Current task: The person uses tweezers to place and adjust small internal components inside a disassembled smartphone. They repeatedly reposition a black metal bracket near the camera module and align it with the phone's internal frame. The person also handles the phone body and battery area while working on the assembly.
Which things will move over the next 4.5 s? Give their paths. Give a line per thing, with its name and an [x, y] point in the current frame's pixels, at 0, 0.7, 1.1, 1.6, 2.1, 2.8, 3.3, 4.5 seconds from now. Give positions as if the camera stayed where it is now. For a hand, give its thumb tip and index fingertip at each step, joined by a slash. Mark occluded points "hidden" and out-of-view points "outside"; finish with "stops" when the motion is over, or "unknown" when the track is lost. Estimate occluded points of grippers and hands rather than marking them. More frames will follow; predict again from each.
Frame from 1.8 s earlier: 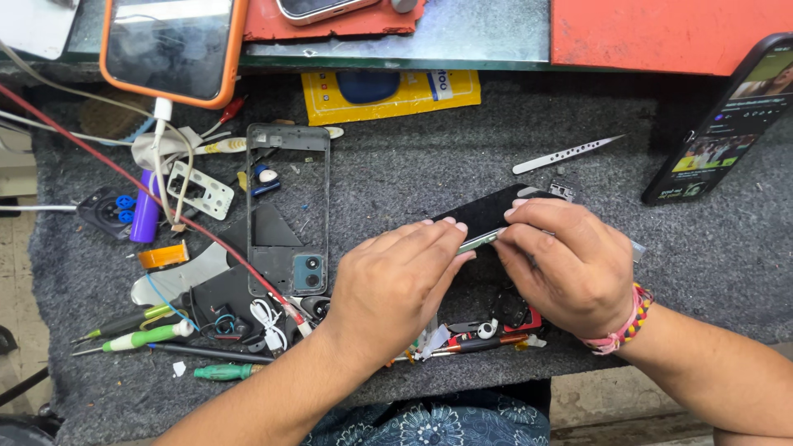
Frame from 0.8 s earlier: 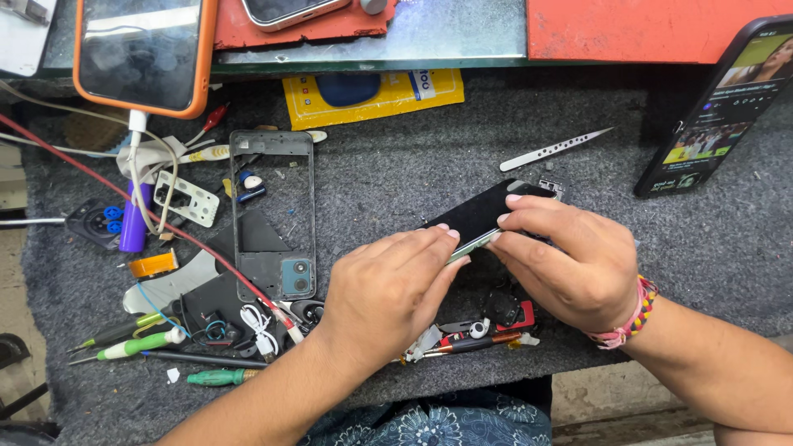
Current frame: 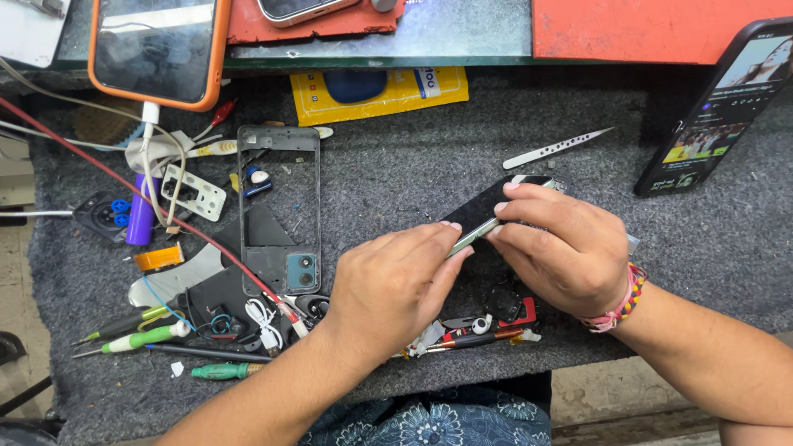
disassembled green-edged smartphone: [471, 225] [468, 228] [465, 221] [473, 236] [458, 222] [458, 236] [476, 211] [463, 266]
left hand: [462, 258]/[457, 231] [461, 257]/[455, 232] [438, 252]/[431, 230] [464, 266]/[456, 246] [434, 241]/[435, 223] [421, 225]/[440, 219] [420, 223]/[449, 207] [456, 256]/[483, 286]
right hand: [491, 231]/[499, 226] [484, 237]/[493, 230] [514, 214]/[520, 182] [498, 253]/[495, 225] [516, 205]/[507, 185] [531, 183]/[514, 188] [553, 169]/[525, 158] [532, 218]/[508, 204]

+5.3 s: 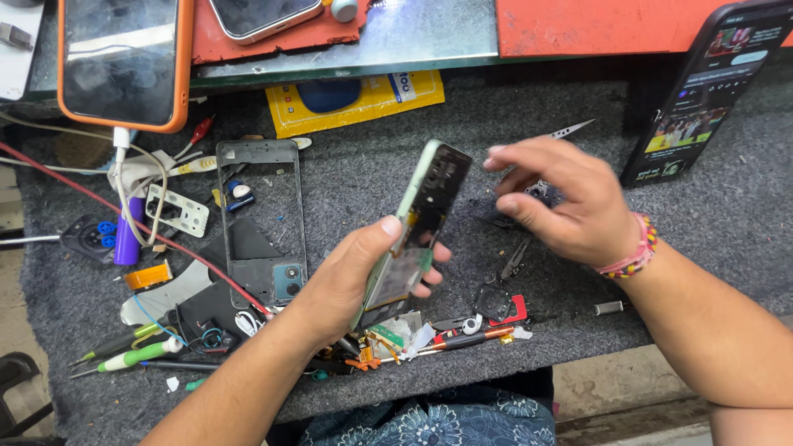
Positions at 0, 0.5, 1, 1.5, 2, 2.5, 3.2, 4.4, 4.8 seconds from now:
disassembled green-edged smartphone: [415, 235] [388, 214] [390, 215] [394, 214] [396, 216] [400, 216] [409, 225] [397, 231] [397, 233]
silver metal tweezers: [560, 134] [560, 134] [560, 134] [560, 134] [560, 134] [560, 134] [530, 150] [543, 190] [532, 233]
left hand: [389, 220]/[436, 233] [364, 192]/[412, 204] [365, 192]/[414, 207] [370, 193]/[418, 208] [374, 195]/[419, 210] [376, 200]/[419, 213] [414, 229]/[413, 200] [404, 279]/[427, 219] [423, 275]/[427, 217]
right hand: [503, 199]/[498, 151] [651, 103]/[748, 22] [572, 143]/[603, 130] [593, 163]/[643, 179] [617, 142]/[668, 155] [522, 189]/[558, 201] [527, 158]/[530, 133] [505, 199]/[526, 194] [484, 230]/[500, 225]

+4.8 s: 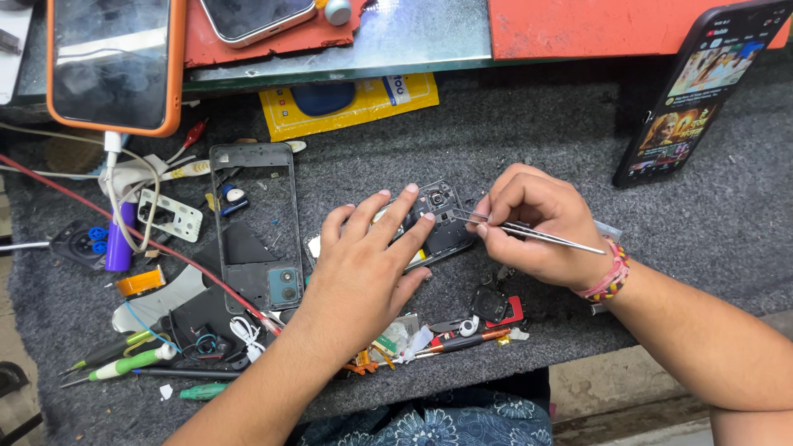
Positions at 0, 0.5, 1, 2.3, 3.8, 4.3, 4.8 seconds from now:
silver metal tweezers: [535, 234] [529, 223] [521, 221] [512, 212] [513, 209] [545, 225] [593, 210]
right hand: [484, 232]/[499, 226] [477, 216]/[499, 215] [470, 214]/[490, 213] [464, 199]/[484, 204] [462, 204]/[482, 205] [498, 183]/[489, 184] [550, 155]/[571, 158]

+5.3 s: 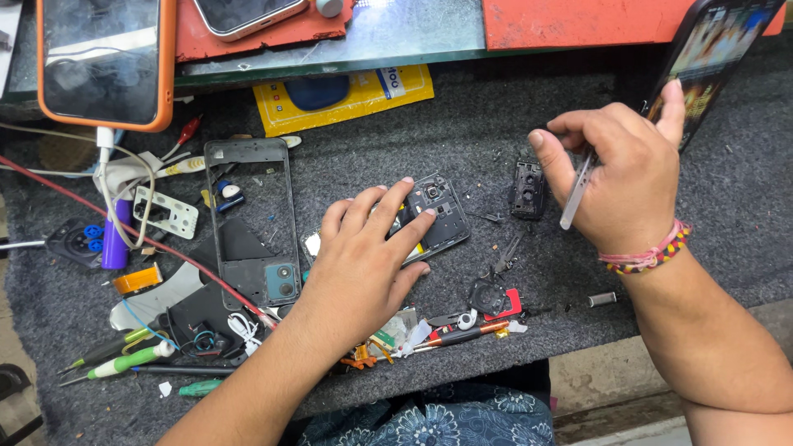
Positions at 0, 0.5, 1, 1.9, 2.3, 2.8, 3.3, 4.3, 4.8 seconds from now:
silver metal tweezers: [581, 180] [541, 213] [577, 204] [558, 224] [542, 227] [545, 235] [543, 230] [543, 219] [534, 236]
right hand: [536, 140]/[558, 147] [505, 186]/[530, 165] [534, 200]/[583, 195] [519, 217]/[567, 209] [489, 226]/[527, 210] [486, 214]/[483, 210] [478, 229]/[490, 221] [481, 223]/[503, 220] [473, 223]/[494, 227]

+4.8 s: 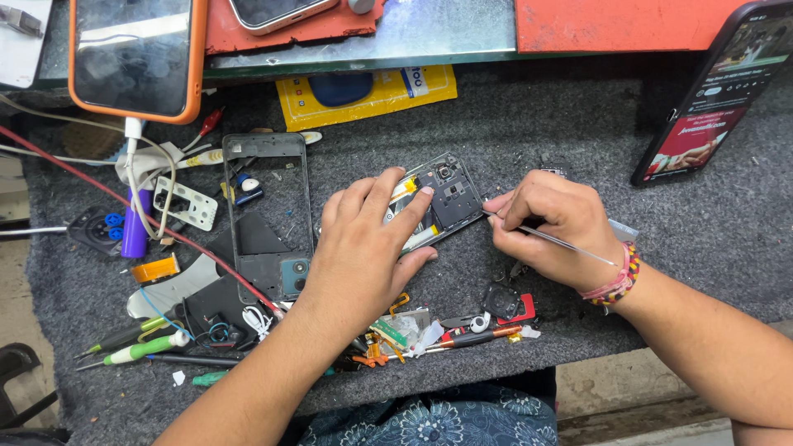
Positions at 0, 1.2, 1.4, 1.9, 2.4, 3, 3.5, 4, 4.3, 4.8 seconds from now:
silver metal tweezers: [554, 240] [547, 232] [546, 236] [539, 239] [540, 237] [531, 238] [547, 226] [519, 220] [514, 221] [497, 229]
right hand: [491, 225]/[513, 229] [488, 209]/[512, 217] [486, 208]/[509, 215] [484, 208]/[505, 213] [483, 208]/[506, 215] [482, 209]/[500, 211] [488, 200]/[507, 203] [477, 205]/[484, 183] [478, 195]/[481, 187] [478, 192]/[490, 190]

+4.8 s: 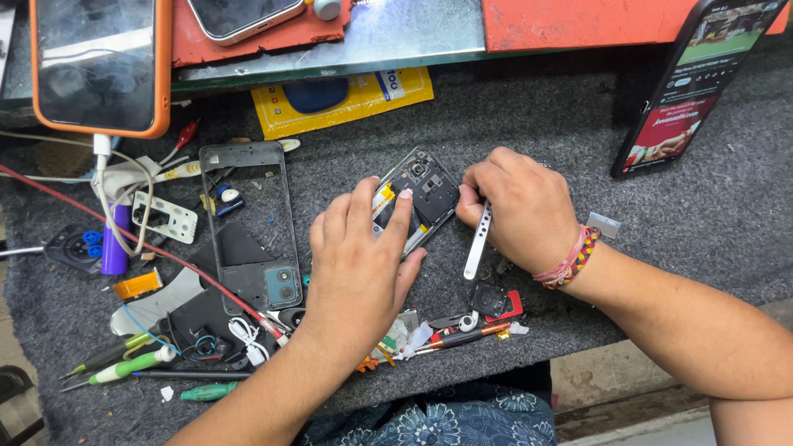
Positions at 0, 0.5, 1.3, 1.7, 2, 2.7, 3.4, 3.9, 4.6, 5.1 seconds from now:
silver metal tweezers: [482, 229] [501, 217] [585, 190] [566, 205] [540, 207] [527, 211] [528, 214] [517, 218] [525, 214] [516, 208]
right hand: [462, 192]/[474, 190] [468, 198]/[478, 190] [530, 152]/[531, 169] [501, 178]/[511, 186] [481, 205]/[501, 203] [470, 198]/[488, 199] [470, 198]/[487, 201] [461, 199]/[478, 197] [464, 196]/[482, 199] [459, 192]/[471, 192]

